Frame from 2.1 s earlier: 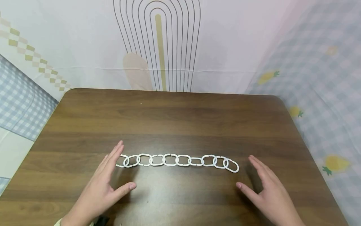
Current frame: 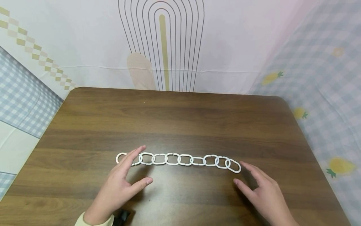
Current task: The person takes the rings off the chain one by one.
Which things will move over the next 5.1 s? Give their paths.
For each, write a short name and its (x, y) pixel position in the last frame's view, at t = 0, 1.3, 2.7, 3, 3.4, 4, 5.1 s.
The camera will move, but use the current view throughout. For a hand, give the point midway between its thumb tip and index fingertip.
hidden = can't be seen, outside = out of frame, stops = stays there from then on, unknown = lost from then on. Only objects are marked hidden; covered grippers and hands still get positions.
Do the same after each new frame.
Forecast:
left hand: (149, 162) (169, 167) (192, 170) (197, 172) (206, 174) (215, 174) (221, 173)

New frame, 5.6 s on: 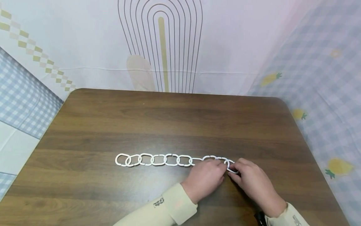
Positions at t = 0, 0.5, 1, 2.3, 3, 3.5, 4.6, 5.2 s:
white plastic oval ring: (231, 166) (231, 166) (231, 166) (230, 163) (226, 165) (226, 167) (223, 165) (219, 164)
white plastic oval ring: (223, 161) (224, 161) (224, 161) (225, 163) (224, 166) (223, 167) (216, 164) (212, 163)
left hand: (223, 172) (224, 168) (223, 168) (222, 167) (223, 169) (220, 170) (213, 164) (208, 164)
right hand: (230, 172) (230, 172) (229, 172) (231, 169) (230, 168) (229, 167) (228, 163) (224, 164)

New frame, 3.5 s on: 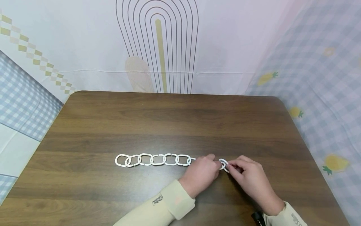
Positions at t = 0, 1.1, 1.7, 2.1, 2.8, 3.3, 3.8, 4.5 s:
white plastic oval ring: (225, 165) (222, 163) (218, 163) (216, 162) (215, 160) (215, 160) (215, 160) (223, 155)
white plastic oval ring: (221, 165) (214, 163) (211, 162) (209, 162) (205, 160) (205, 160) (205, 159) (202, 157)
left hand: (219, 168) (211, 163) (206, 163) (206, 164) (202, 162) (202, 162) (202, 162) (199, 159)
right hand: (228, 166) (226, 161) (222, 162) (220, 163) (218, 161) (218, 160) (219, 160) (227, 155)

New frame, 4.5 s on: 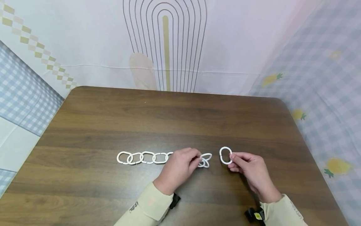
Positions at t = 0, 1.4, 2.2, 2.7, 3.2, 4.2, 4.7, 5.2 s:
white plastic oval ring: (226, 156) (235, 146) stops
right hand: (230, 156) (240, 146) (239, 145) (239, 145) (240, 144) (241, 143) (238, 144) (231, 150)

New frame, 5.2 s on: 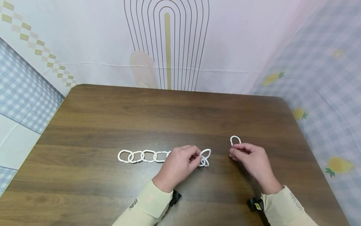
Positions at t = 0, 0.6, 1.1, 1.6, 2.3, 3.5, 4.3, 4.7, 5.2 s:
right hand: (232, 148) (218, 160) (211, 166) (207, 168) (209, 166) (211, 165) (213, 163) (215, 163) (215, 161)

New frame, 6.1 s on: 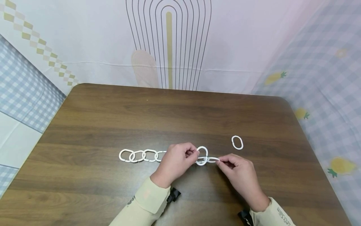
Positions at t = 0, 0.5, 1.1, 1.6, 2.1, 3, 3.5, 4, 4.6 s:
white plastic link chain: (162, 156) (159, 156) (181, 157) (177, 158) stops
white plastic oval ring: (201, 156) (199, 154) (193, 147) (192, 142) (190, 141) (187, 140) stops
left hand: (199, 154) (197, 151) (191, 145) (189, 141) (188, 140) (184, 140) stops

